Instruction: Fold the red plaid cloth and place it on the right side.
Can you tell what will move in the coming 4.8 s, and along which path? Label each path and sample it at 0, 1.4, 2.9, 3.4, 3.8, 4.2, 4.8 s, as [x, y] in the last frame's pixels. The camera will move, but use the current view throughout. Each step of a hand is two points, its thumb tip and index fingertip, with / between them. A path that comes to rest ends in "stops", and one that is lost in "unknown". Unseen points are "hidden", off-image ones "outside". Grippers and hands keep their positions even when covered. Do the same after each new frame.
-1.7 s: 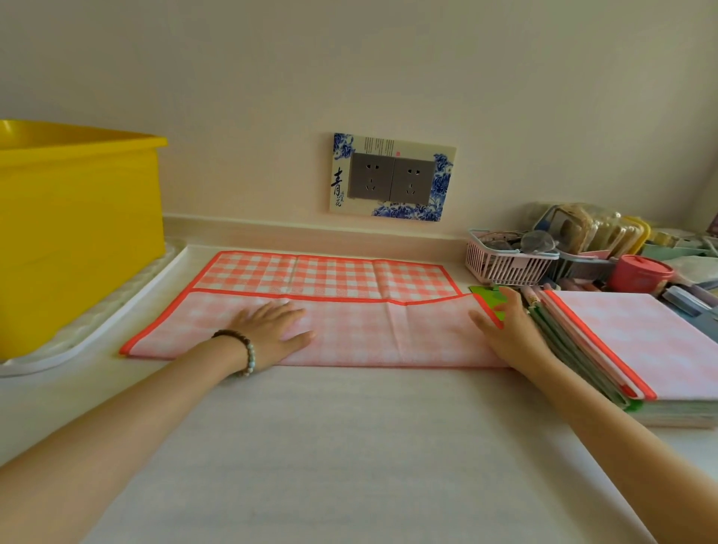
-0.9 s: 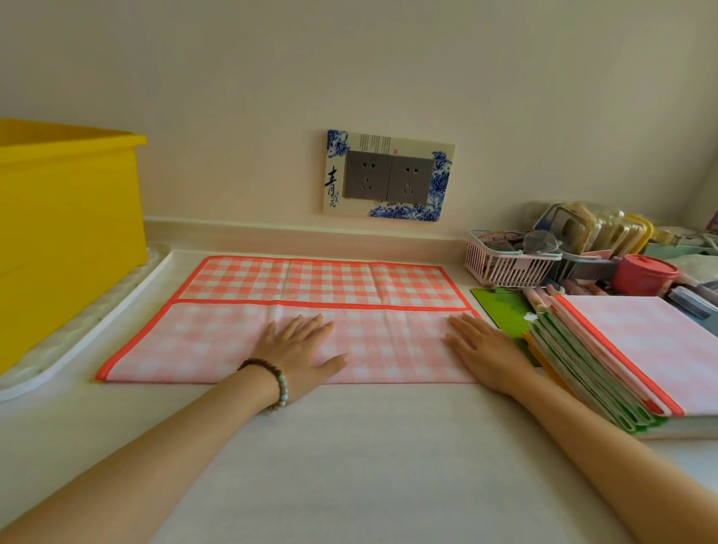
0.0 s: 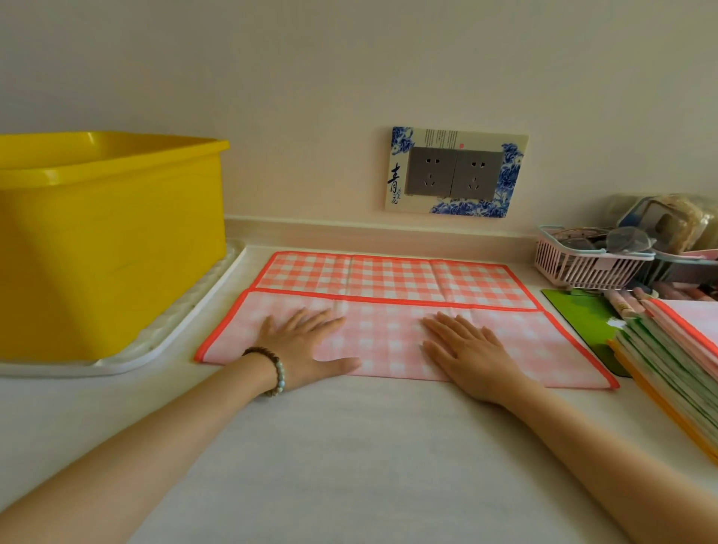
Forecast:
red plaid cloth: [395, 320] [390, 336] [397, 345] stops
left hand: [359, 363]/[346, 312] [334, 344]/[337, 343] [388, 360]/[379, 321] [396, 367]/[378, 320] [408, 379]/[381, 320] [391, 359]/[383, 321] [292, 344]/[295, 315]
right hand: [426, 340]/[423, 313] [471, 358]/[475, 370] [396, 329]/[390, 312] [476, 342]/[480, 317] [514, 343]/[516, 321] [410, 368]/[400, 334] [411, 372]/[399, 337]

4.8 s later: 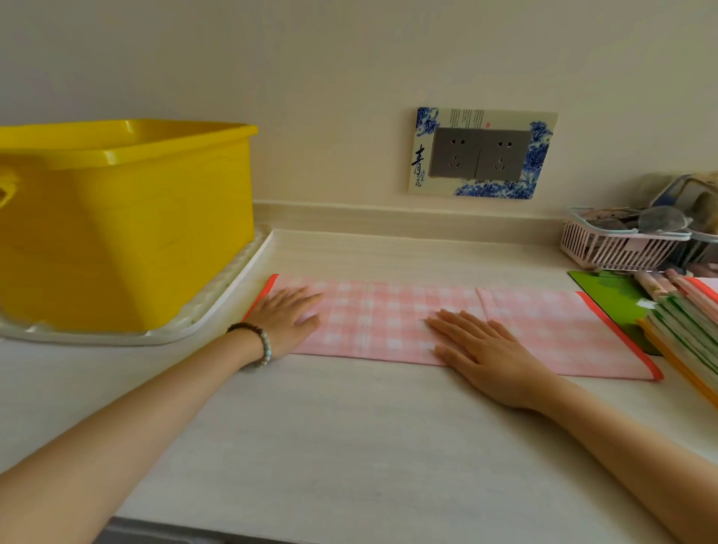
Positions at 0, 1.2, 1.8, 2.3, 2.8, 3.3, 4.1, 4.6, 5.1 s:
red plaid cloth: [426, 325] [432, 332] [441, 338] [442, 343] [441, 307] [438, 294] stops
left hand: [322, 320]/[323, 294] [386, 332]/[391, 318] [404, 383]/[401, 328] [383, 471]/[399, 351] [383, 333]/[396, 335] [397, 325]/[374, 290] [417, 364]/[424, 325] [418, 365]/[423, 327] [421, 358]/[419, 324]
right hand: [438, 346]/[426, 314] [469, 313]/[454, 305] [512, 339]/[491, 313] [535, 379]/[493, 351] [511, 355]/[499, 344] [493, 314]/[497, 316] [452, 365]/[431, 331] [522, 369]/[497, 336] [494, 342]/[467, 321]

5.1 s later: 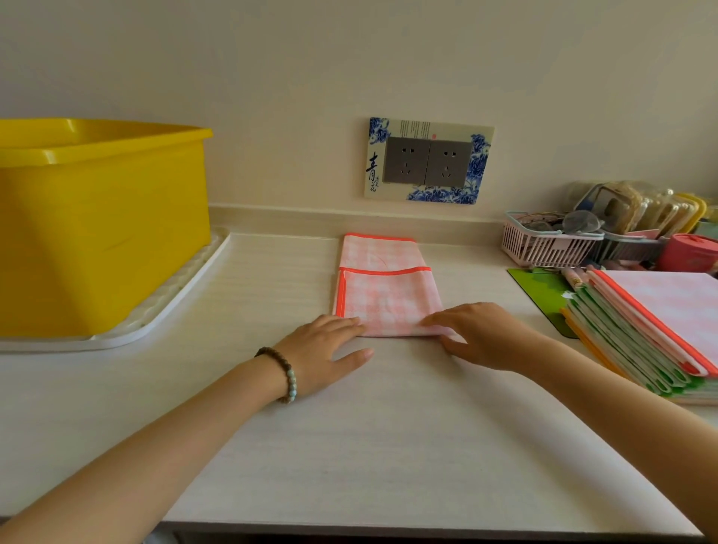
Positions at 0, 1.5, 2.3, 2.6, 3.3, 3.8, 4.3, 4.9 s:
red plaid cloth: [386, 288] [410, 314] [388, 315] [386, 316] [386, 319] [386, 321] [392, 322] [391, 317]
left hand: [371, 350]/[371, 319] [350, 343]/[333, 352] [359, 310]/[353, 285] [360, 316]/[354, 293] [363, 287]/[362, 270] [363, 293]/[361, 274] [362, 292]/[359, 273] [347, 286]/[328, 284]
right hand: [438, 332]/[415, 315] [450, 335]/[454, 357] [425, 322]/[438, 292] [378, 297]/[373, 275] [396, 308]/[407, 285] [378, 283]/[372, 272] [398, 292]/[408, 274] [442, 289]/[438, 289]

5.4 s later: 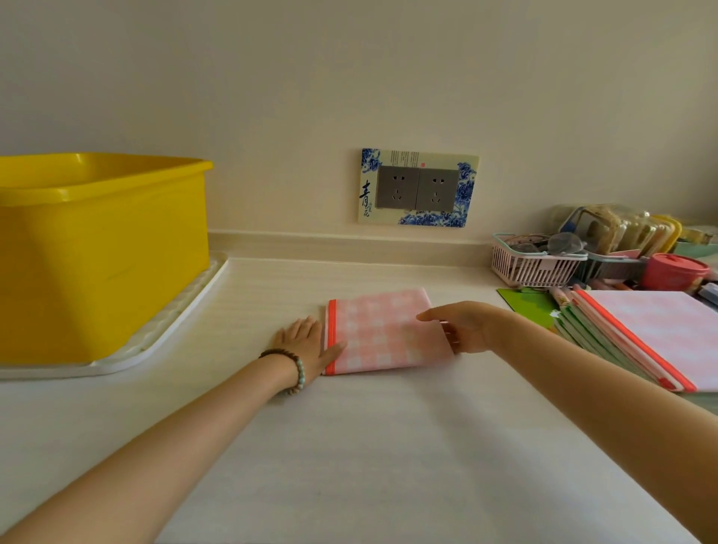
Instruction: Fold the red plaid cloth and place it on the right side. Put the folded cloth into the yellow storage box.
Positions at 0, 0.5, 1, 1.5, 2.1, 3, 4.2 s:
red plaid cloth: [384, 332] [475, 288] [693, 300] [677, 334] [664, 337] [443, 334] [310, 85]
stack of folded cloths: [644, 342] [644, 342] [644, 342] [644, 342] [638, 393] [435, 388] hidden
left hand: [343, 341]/[317, 315] [421, 300]/[417, 315] [632, 293]/[630, 314] [642, 321]/[574, 330] [606, 315]/[613, 331] [398, 325]/[406, 339] [289, 64]/[284, 85]
right hand: [414, 324]/[418, 326] [507, 279]/[499, 271] outside/[712, 287] [714, 316]/outside [708, 337]/[700, 344] [463, 328]/[469, 353] [329, 62]/[323, 82]

